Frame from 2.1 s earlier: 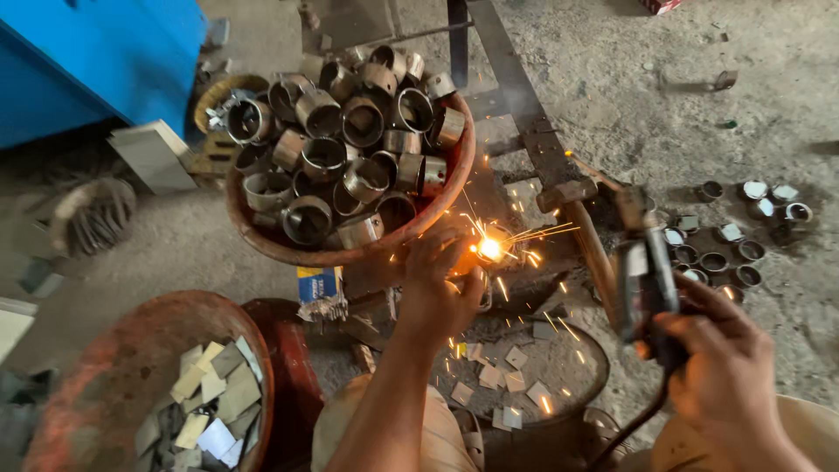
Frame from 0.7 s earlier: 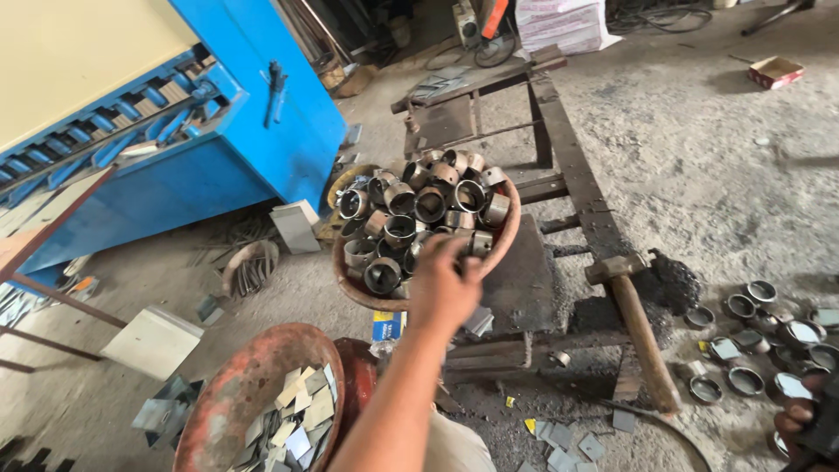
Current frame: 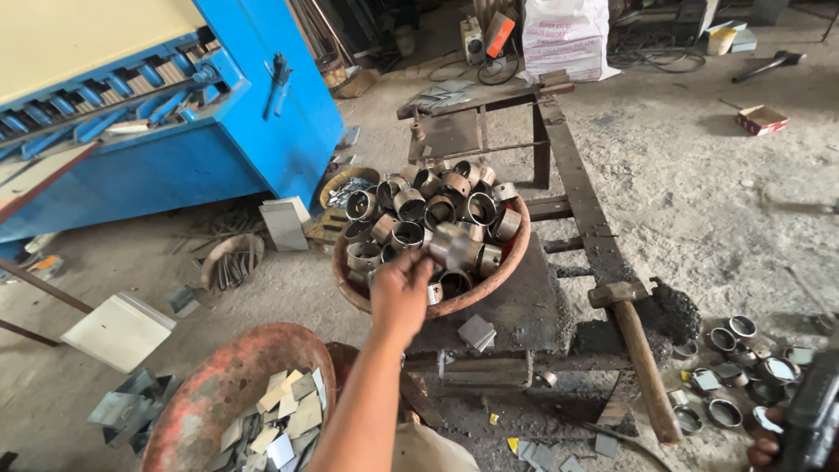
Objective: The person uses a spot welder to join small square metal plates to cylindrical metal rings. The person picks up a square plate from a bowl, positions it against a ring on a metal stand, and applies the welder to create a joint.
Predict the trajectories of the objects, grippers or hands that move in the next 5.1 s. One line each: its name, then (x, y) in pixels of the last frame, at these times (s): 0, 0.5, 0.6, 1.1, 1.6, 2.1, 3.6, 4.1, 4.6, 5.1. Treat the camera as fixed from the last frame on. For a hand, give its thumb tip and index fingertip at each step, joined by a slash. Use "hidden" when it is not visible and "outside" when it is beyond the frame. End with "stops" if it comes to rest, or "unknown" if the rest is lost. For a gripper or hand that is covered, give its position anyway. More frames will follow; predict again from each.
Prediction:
black welding electrode holder: (813, 413) (793, 406) (789, 400) (778, 406) (757, 407) (753, 411) (730, 420) (714, 417) (676, 413) (650, 424)
cylindrical metal ring: (452, 249) (533, 309) (534, 315) (542, 324) stops
small square metal plate: hidden hidden hidden (478, 324) (480, 325) (481, 328) (544, 322) stops
left hand: (434, 260)/(437, 253) (509, 316)/(515, 315) (519, 319)/(521, 315) (529, 340)/(530, 331) (482, 348)/(465, 328) (480, 343)/(463, 327) (543, 342)/(527, 317) (547, 343)/(528, 312) (547, 341)/(533, 313) (544, 342)/(536, 329)
right hand: (768, 389)/(752, 402) (835, 407)/(784, 390) (832, 411)/(782, 396) (824, 410)/(773, 393) (797, 407)/(749, 387) (792, 411)/(749, 400) (764, 429)/(740, 423) (744, 423)/(717, 409) (649, 449)/(696, 389) (616, 471)/(664, 401)

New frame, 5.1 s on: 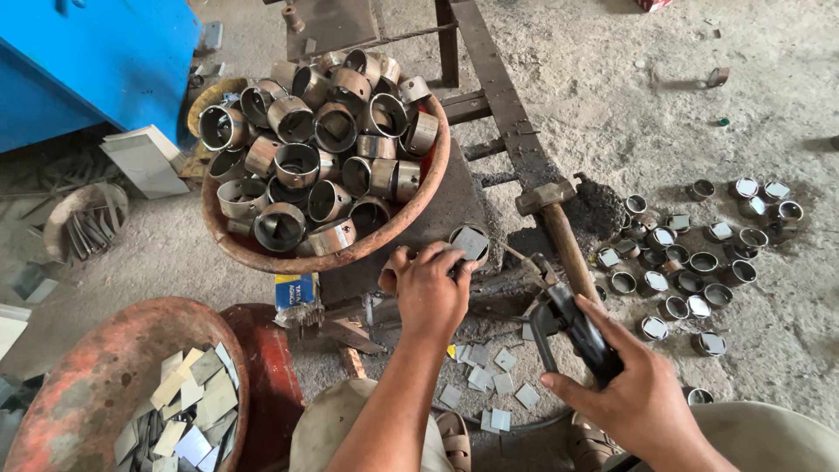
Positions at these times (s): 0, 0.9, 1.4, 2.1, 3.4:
black welding electrode holder: (577, 330) (574, 332) (573, 330) (543, 345) (613, 274)
left hand: (469, 266)/(459, 254) (469, 268)/(462, 255) (473, 264)/(464, 252) (433, 258)/(432, 243) (465, 267)/(455, 230)
right hand: (549, 385)/(588, 305) (541, 377)/(575, 295) (545, 378)/(582, 299) (560, 373)/(556, 328) (631, 327)/(647, 277)

